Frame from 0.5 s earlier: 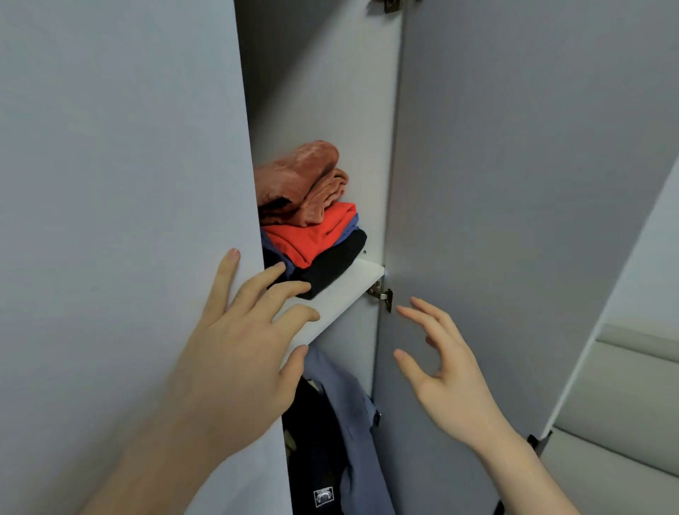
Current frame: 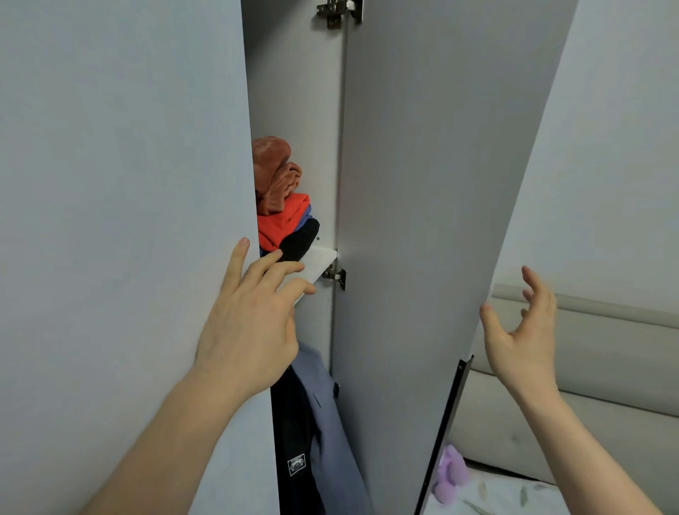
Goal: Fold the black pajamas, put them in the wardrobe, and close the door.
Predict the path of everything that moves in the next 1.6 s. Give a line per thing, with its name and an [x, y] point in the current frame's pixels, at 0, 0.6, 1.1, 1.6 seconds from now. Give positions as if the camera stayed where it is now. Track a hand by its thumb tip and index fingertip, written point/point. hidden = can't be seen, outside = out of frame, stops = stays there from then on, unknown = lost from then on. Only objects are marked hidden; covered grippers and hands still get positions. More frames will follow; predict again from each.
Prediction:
light gray wardrobe door with black handle: [430, 234] [418, 228] [336, 221] [304, 233]
left hand: [277, 322]/[305, 296] [278, 327]/[313, 303] [266, 286]/[269, 226] [250, 303]/[265, 244]
right hand: [486, 307]/[523, 273] [459, 306]/[460, 318] [313, 339]/[332, 304] [288, 341]/[298, 303]

